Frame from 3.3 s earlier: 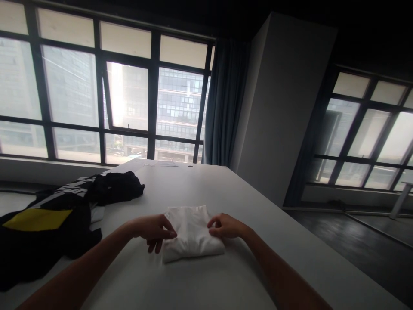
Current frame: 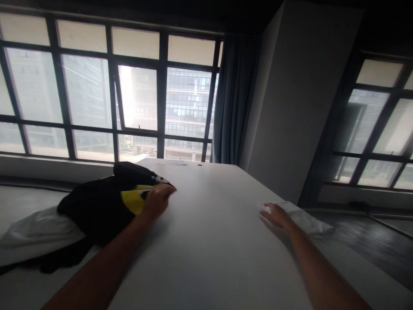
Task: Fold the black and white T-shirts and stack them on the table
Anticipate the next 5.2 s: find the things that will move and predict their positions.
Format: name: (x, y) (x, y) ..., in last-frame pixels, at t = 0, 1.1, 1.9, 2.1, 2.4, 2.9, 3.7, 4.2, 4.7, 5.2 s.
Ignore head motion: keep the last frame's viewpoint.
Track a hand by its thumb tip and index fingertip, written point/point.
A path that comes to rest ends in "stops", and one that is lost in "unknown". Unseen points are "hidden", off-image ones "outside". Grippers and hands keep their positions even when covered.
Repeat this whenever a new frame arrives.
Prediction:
black T-shirt with yellow and white print: (134, 195) (198, 227) (201, 211) (200, 208) (191, 223) (195, 227) (223, 212) (203, 215) (215, 207) (202, 219)
left hand: (168, 195)/(174, 194) (187, 219)/(188, 213) (165, 197)/(166, 196) (159, 185)/(162, 190) (169, 213)/(167, 206) (162, 216)/(164, 207) (180, 212)/(178, 203) (194, 238)/(203, 226) unknown

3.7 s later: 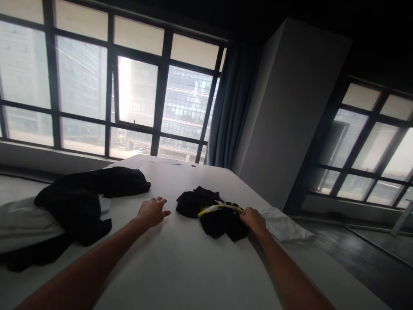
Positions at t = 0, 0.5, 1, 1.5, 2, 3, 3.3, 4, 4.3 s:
black T-shirt with yellow and white print: (213, 214) (193, 215) (205, 208) (192, 219) (191, 224) (187, 202) (184, 197) (189, 199) (189, 209)
left hand: (169, 211)/(169, 202) (182, 238)/(192, 226) unknown
right hand: (238, 214)/(240, 215) (224, 218)/(221, 209) (259, 197)/(256, 195) (232, 187)/(232, 179) (230, 211)/(235, 201) (220, 190)/(221, 186) (214, 219)/(211, 213) (229, 219)/(229, 219) (228, 218)/(228, 217)

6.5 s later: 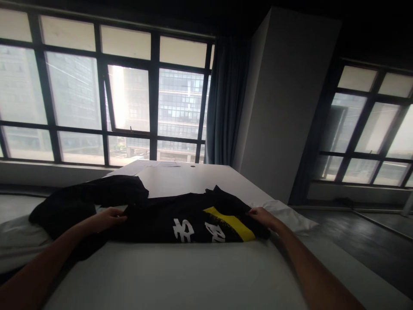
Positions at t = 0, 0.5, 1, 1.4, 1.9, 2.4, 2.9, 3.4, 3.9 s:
black T-shirt with yellow and white print: (188, 220) (188, 220) (189, 221) (187, 224) (184, 222) (184, 229) (185, 229) (181, 230) (187, 228)
right hand: (243, 211)/(246, 216) (255, 221)/(249, 211) (256, 213)/(253, 208) (243, 215)/(240, 208) (238, 219)/(235, 214) (241, 221)/(238, 215) (226, 202)/(228, 201) (221, 193)/(220, 191) (250, 206)/(250, 210)

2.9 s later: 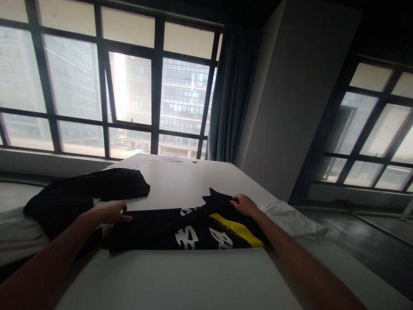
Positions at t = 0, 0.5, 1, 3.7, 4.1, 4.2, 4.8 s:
left hand: (132, 218)/(126, 213) (133, 209)/(134, 208) (132, 212)/(133, 211) (129, 213)/(125, 212) (135, 204)/(134, 203) (134, 202)/(134, 202) (131, 202)/(132, 203)
right hand: (230, 201)/(231, 200) (224, 191)/(223, 188) (255, 206)/(255, 210) (249, 213)/(253, 214) (248, 207)/(249, 199) (247, 206)/(248, 198) (248, 206)/(247, 202)

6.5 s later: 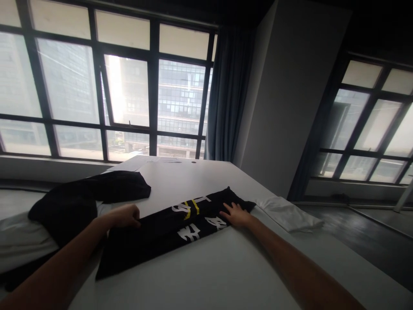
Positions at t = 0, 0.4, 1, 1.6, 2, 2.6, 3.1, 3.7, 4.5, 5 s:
black T-shirt with yellow and white print: (183, 226) (195, 238) (214, 240) (212, 235) (212, 235) (211, 240) (213, 245) (214, 235) stops
left hand: (138, 224)/(136, 224) (151, 277)/(153, 266) (205, 300)/(203, 307) (196, 195)/(194, 183) (196, 185)/(193, 187) (191, 191)/(189, 189) (195, 228)/(195, 224) (193, 215)/(190, 208) (193, 180)/(192, 181) (196, 170)/(196, 169)
right hand: (221, 213)/(224, 204) (220, 200)/(227, 200) (197, 205)/(197, 193) (205, 195)/(204, 189) (208, 192)/(208, 189) (204, 199)/(201, 193) (206, 206)/(206, 202) (211, 204)/(207, 199) (204, 198)/(203, 192) (209, 198)/(207, 197)

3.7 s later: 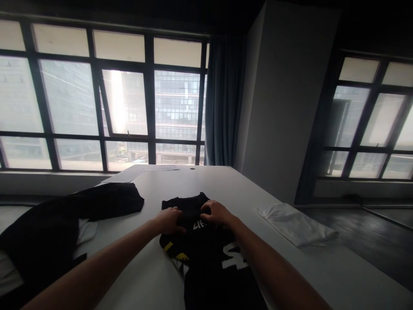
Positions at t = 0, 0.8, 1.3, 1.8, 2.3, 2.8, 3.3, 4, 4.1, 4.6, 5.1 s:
black T-shirt with yellow and white print: (210, 255) (208, 256) (207, 254) (209, 252) (210, 257) (216, 262) (185, 228) (184, 225) (184, 224) (183, 221) (182, 227)
left hand: (186, 231)/(182, 223) (186, 190)/(186, 191) (188, 179)/(189, 178) (194, 175)/(194, 173) (205, 207)/(198, 198) outside (151, 218)/(155, 220) (134, 226)/(140, 220) (133, 229)/(138, 220) (119, 228)/(127, 223) (122, 231)/(133, 228)
right hand: (206, 217)/(202, 211) (199, 210)/(198, 203) (204, 210)/(203, 209) (203, 200)/(200, 196) (205, 218)/(203, 206) (205, 213)/(207, 208) (224, 211)/(229, 213) (240, 210)/(240, 208) (236, 208)/(238, 203) (250, 201)/(250, 196) (254, 220)/(250, 216)

